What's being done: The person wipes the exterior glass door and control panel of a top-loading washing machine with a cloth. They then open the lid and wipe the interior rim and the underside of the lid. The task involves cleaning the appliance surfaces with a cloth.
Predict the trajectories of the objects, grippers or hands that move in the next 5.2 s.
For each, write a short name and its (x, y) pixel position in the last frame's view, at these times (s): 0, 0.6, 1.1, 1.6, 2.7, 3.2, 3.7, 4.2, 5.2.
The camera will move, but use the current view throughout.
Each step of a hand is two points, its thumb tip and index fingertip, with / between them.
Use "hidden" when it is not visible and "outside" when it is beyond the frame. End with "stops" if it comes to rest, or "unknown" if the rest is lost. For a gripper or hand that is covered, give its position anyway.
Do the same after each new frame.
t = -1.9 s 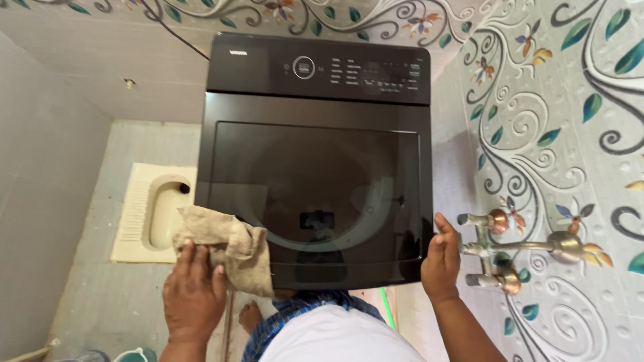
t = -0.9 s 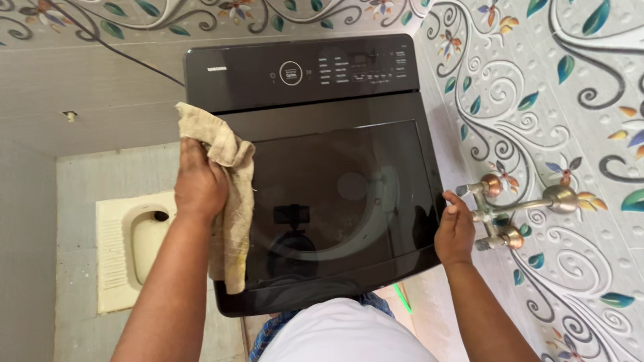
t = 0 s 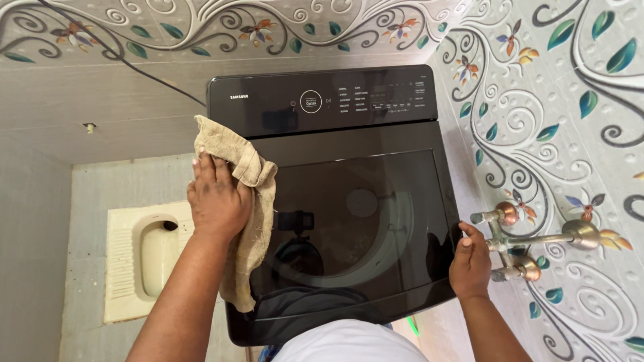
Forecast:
beige cleaning cloth: (245, 196) (291, 175) (261, 172) (284, 168) (295, 167) (334, 173) (334, 173) (332, 177) (390, 149)
left hand: (243, 178)/(215, 154) (358, 172)/(336, 141) (277, 166)/(244, 139) (343, 159)/(322, 131) (368, 158)/(352, 144) (310, 160)/(304, 135) (250, 160)/(223, 138) stops
right hand: (467, 237)/(463, 224) (463, 232)/(460, 223) (464, 232)/(461, 223) (463, 231)/(461, 222) (465, 233)/(463, 223) (466, 233)/(463, 223) (463, 233)/(465, 220) (307, 208)/(310, 173) (359, 157)/(376, 131)

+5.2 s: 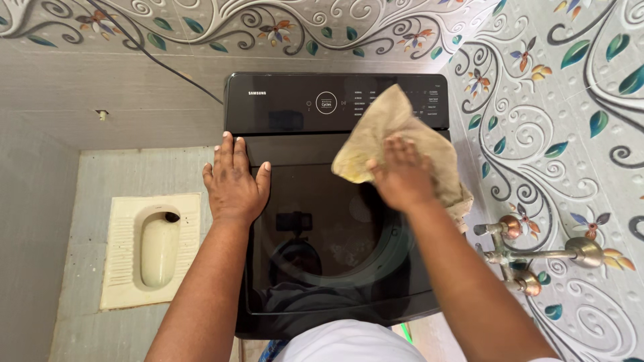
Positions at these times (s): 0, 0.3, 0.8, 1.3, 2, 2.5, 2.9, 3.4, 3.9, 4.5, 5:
beige cleaning cloth: (401, 156) (356, 171) (412, 161) (372, 169) (428, 159) (436, 248) (434, 232) (429, 171) (434, 238) (441, 268) (406, 284)
right hand: (372, 162)/(390, 137) (286, 192)/(289, 157) (392, 170)/(399, 142) (312, 188)/(317, 153) (430, 167)/(439, 143) (445, 268)/(462, 238) (441, 247)/(459, 217) (433, 182)/(444, 157) (444, 255)/(454, 229) (449, 293)/(461, 274) (389, 301)/(396, 296)

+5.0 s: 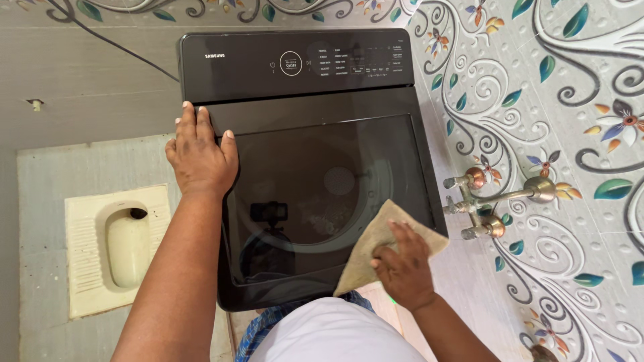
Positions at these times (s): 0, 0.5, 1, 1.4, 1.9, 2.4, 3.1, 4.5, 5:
beige cleaning cloth: (387, 244) (301, 271) (276, 276) (374, 254) (415, 233) (412, 221) (402, 138) (429, 217) (427, 199)
right hand: (373, 259)/(379, 254) (301, 288)/(309, 274) (288, 298)/(283, 274) (393, 250)/(398, 238) (426, 231)/(435, 223) (416, 217)/(430, 198) (395, 125)/(408, 114) (434, 219)/(444, 208) (428, 189)/(433, 188)

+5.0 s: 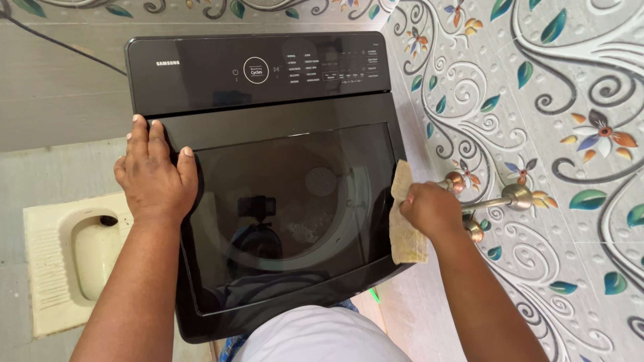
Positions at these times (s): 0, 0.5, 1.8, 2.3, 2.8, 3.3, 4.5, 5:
beige cleaning cloth: (406, 214) (393, 153) (412, 223) (407, 231) (406, 222) (395, 168) (409, 223) (411, 230)
right hand: (406, 204)/(411, 202) (392, 141)/(399, 140) (410, 224)/(424, 208) (409, 236)/(421, 224) (405, 211)/(414, 209) (394, 158)/(400, 154) (415, 236)/(416, 232) (415, 243)/(417, 240)

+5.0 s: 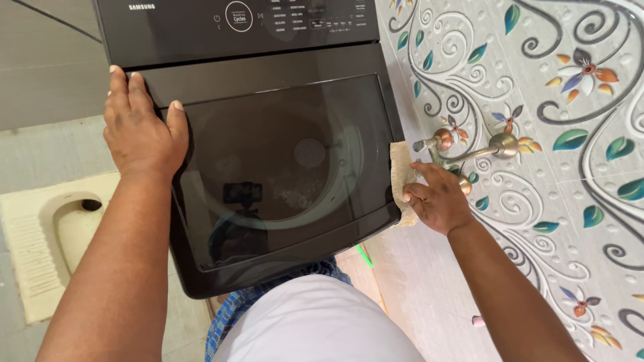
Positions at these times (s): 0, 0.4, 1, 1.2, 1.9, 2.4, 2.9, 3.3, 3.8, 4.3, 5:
beige cleaning cloth: (402, 183) (401, 191) (369, 209) (337, 224) (202, 279) (189, 271) (238, 263) (230, 258) (228, 259) (222, 253) (186, 159)
left hand: (175, 107)/(131, 77) (172, 109)/(127, 79) (167, 106)/(123, 76) (152, 104)/(114, 75) (90, 328)/(79, 312) (188, 298)/(174, 286) (193, 268)/(188, 269) (192, 257)/(149, 253) (171, 249)/(168, 245) (174, 227)/(173, 226) (143, 109)/(139, 104)
right hand: (407, 196)/(409, 192) (407, 206)/(403, 203) (355, 228)/(354, 229) (320, 238)/(319, 238) (214, 275)/(216, 264) (206, 281)/(190, 268) (334, 201)/(328, 183) (404, 128)/(417, 108) (388, 138)/(394, 121) (385, 142)/(390, 125) (383, 151)/(394, 133)

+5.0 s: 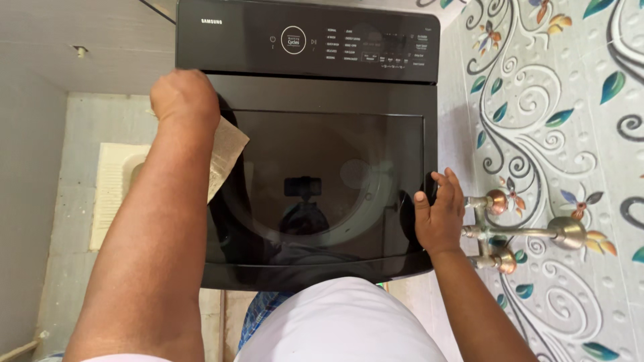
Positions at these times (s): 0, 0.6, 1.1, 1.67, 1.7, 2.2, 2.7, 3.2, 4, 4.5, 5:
beige cleaning cloth: (223, 153) (193, 186) (198, 271) (204, 271) (203, 269) (196, 210) (192, 274) (195, 270) (193, 158) (188, 139) (196, 116)
left hand: (197, 100)/(196, 95) (194, 151)/(185, 142) (191, 237)/(187, 231) (193, 244)/(187, 241) (192, 240)/(187, 237) (195, 174)/(184, 165) (197, 256)/(167, 224) (198, 257)/(165, 222) (194, 123)/(166, 109) (191, 119)/(189, 119) (239, 116)/(235, 114)

